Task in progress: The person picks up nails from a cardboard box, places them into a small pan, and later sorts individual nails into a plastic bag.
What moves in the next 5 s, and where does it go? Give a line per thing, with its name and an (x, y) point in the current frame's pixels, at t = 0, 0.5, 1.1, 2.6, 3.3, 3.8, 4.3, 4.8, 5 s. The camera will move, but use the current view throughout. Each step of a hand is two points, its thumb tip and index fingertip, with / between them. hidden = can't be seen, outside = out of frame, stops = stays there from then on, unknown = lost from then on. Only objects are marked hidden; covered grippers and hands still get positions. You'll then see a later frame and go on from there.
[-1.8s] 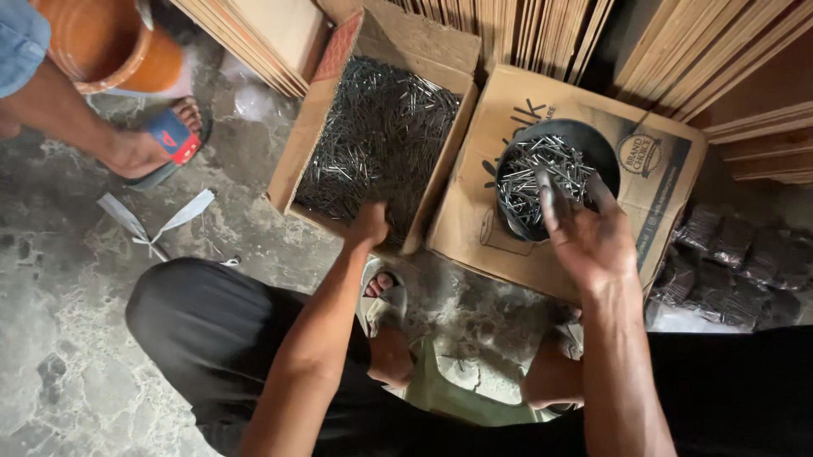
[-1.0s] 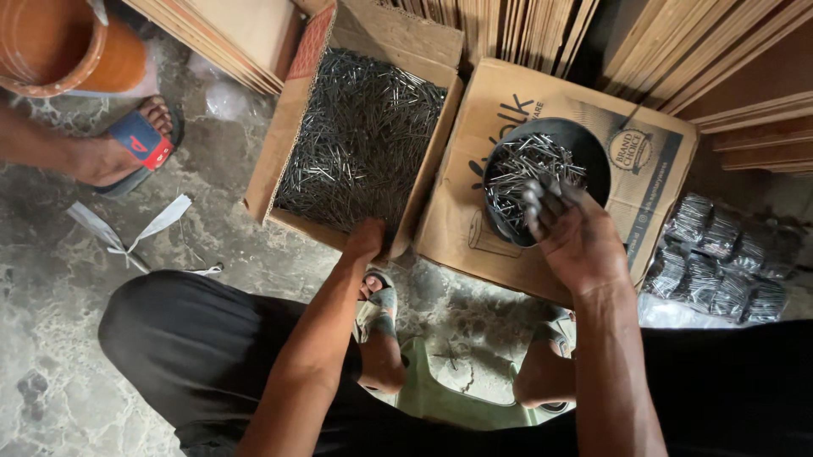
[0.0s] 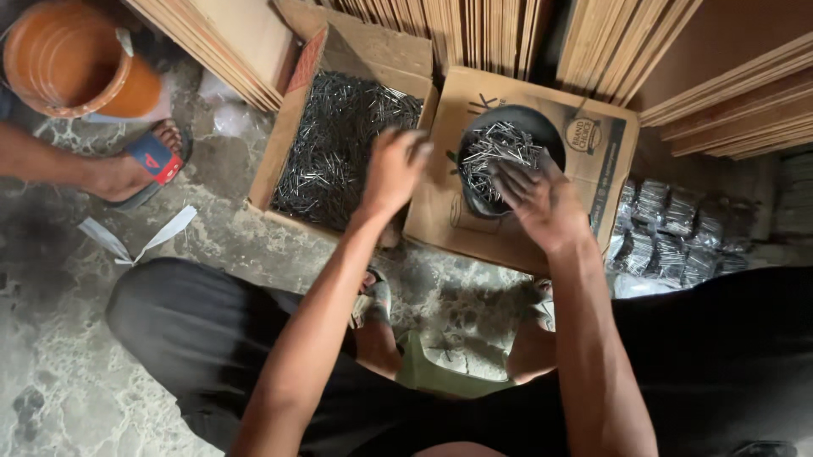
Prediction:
handful of nails: hidden hidden hidden hidden hidden hidden (382, 145) (521, 176) hidden
left hand: (428, 147)/(421, 133) (362, 202)/(356, 194) (359, 208)/(353, 202) (367, 229)/(371, 224) (366, 230)/(367, 228) (358, 214)/(360, 211) (390, 148)/(389, 139) (509, 194)/(531, 157) (517, 194)/(536, 148)
right hand: (546, 156)/(523, 152) (510, 180)/(504, 165) (511, 182)/(505, 162) (515, 198)/(506, 190) (519, 193)/(510, 187) (526, 188)/(517, 181) (515, 188)/(507, 179) (537, 178)/(520, 172) (539, 180)/(522, 170)

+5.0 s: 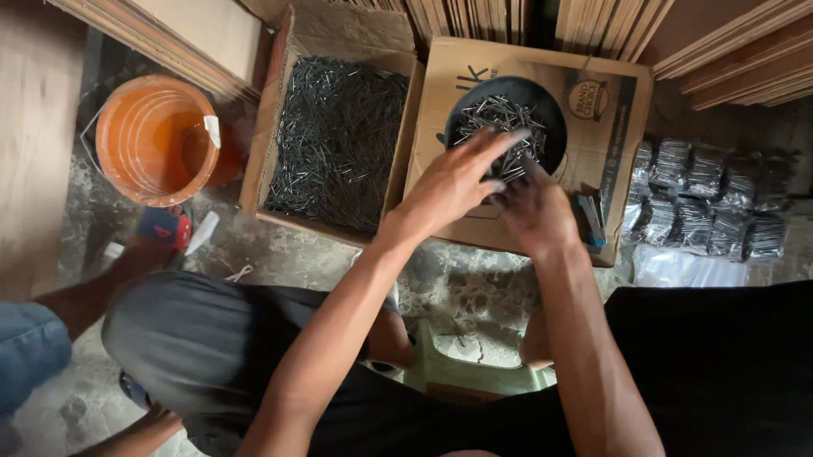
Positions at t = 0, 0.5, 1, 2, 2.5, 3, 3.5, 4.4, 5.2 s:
handful of nails: hidden hidden hidden hidden hidden (336, 151) (520, 123) hidden hidden
left hand: (506, 186)/(523, 133) (364, 169)/(357, 155) (345, 216)/(345, 204) (341, 213)/(340, 201) (352, 209)/(346, 210) (343, 160)/(342, 151) (522, 133)/(524, 118) (518, 146)/(520, 125) (358, 181)/(355, 169)
right hand: (533, 163)/(515, 153) (540, 171)/(519, 163) (502, 159)/(488, 157) (496, 156)/(480, 159) (496, 156)/(482, 158) (497, 156)/(482, 158) (543, 133)/(523, 125) (541, 141)/(527, 139) (518, 147)/(498, 145)

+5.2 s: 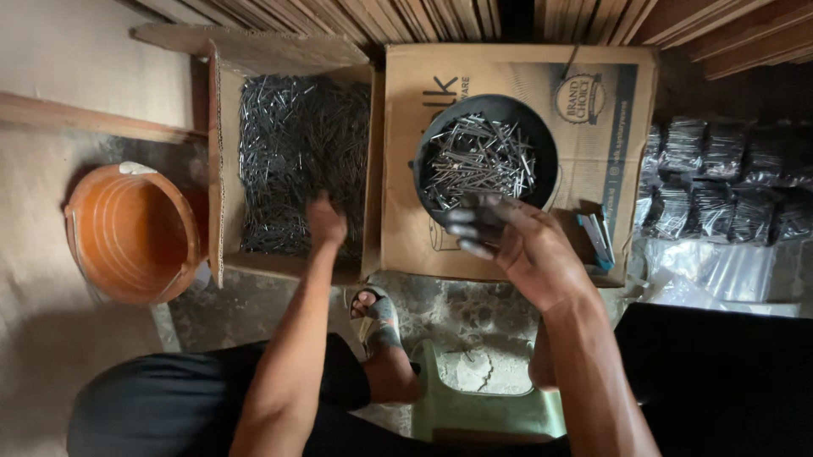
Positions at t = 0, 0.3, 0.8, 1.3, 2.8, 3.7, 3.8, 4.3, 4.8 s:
handful of nails: hidden hidden hidden hidden (283, 187) (363, 208) (370, 208) (396, 197) (427, 206)
left hand: (334, 208)/(329, 194) (335, 230)/(338, 233) (340, 233)/(340, 235) (335, 234)/(335, 231) (282, 192)/(282, 178) (373, 214)/(371, 198) (385, 214)/(383, 199) (409, 212)/(407, 196) (432, 220)/(436, 188)
right hand: (497, 201)/(473, 197) (490, 205)/(476, 200) (502, 197)/(489, 187) (522, 191)/(511, 184) (474, 207)/(460, 196) (445, 229)/(448, 224) (460, 218)/(474, 213) (436, 243)/(440, 245) (463, 226)/(460, 216)

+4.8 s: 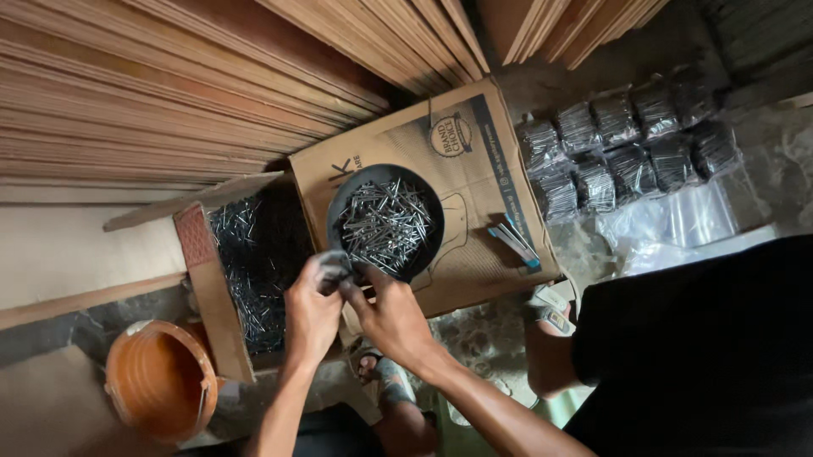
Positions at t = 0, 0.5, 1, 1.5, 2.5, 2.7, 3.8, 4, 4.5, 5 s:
handful of nails: hidden hidden hidden hidden hidden hidden (288, 310) (314, 290) hidden hidden
left hand: (346, 282)/(339, 256) (301, 266)/(293, 260) (337, 316)/(339, 308) (331, 318)/(327, 322) (301, 284)/(298, 273) (313, 312)/(312, 307) (291, 318)/(290, 313) (314, 293)/(312, 279) (294, 291)/(284, 291) (342, 311)/(344, 312)
right hand: (345, 284)/(353, 274) (361, 274)/(356, 289) (339, 318)/(343, 319) (341, 322)/(342, 321) (344, 289)/(351, 276) (349, 282)/(361, 266) (341, 304)/(342, 290) (333, 302)/(335, 286) (373, 258)/(382, 234) (370, 280)/(376, 254)

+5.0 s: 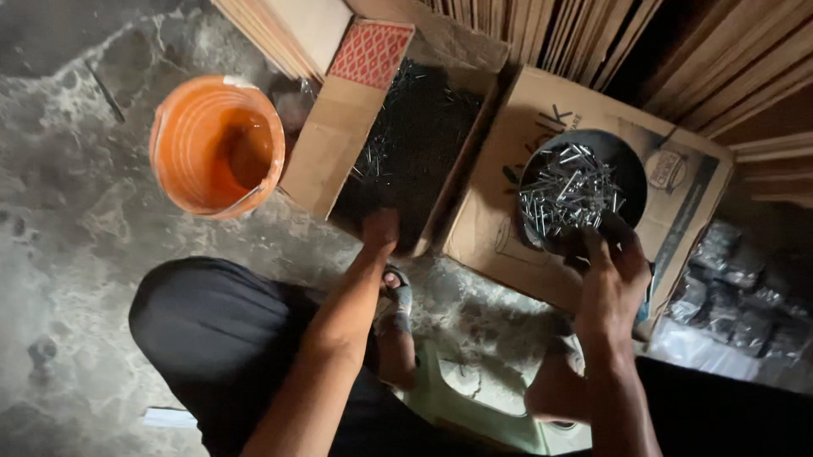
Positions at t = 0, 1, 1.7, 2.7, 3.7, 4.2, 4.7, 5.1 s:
left hand: (392, 221)/(392, 223) (506, 208)/(514, 206) (400, 179)/(395, 183) (403, 224)/(403, 225) (395, 210)/(395, 210) (524, 228)/(530, 226) (401, 188)/(400, 175) (406, 215)/(412, 203)
right hand: (593, 231)/(601, 214) (548, 235)/(555, 213) (592, 242)/(600, 223) (568, 238)/(564, 225) (565, 242)/(560, 229) (561, 223)/(536, 213) (626, 224)/(601, 205) (560, 228)/(539, 220)

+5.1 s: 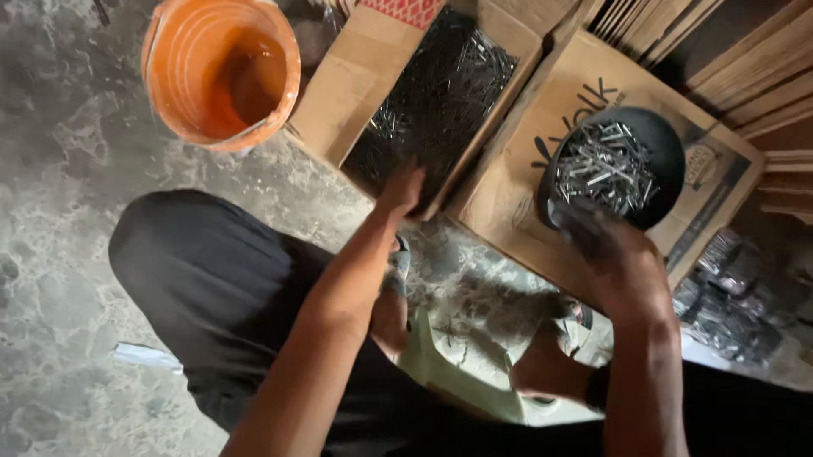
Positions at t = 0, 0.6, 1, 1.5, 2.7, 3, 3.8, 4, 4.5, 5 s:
small bundle of aligned nails: hidden hidden hidden hidden (634, 205) (656, 204) (687, 208) (692, 209) (688, 209) (652, 206)
left hand: (418, 181)/(425, 169) (426, 183)/(430, 186) (424, 187)/(424, 191) (404, 163)/(410, 156) (612, 204)/(624, 175) (607, 204)/(616, 177) (620, 177)/(623, 166) (626, 177)/(633, 130) (630, 174)/(622, 162) (640, 193)/(632, 185)
right hand: (606, 210)/(580, 200) (596, 213)/(570, 202) (597, 217)/(572, 204) (609, 215)/(585, 202) (635, 224)/(632, 214) (652, 218)/(651, 210) (670, 219)/(669, 211) (674, 219)/(676, 213) (673, 222)/(674, 212) (643, 223)/(643, 214)

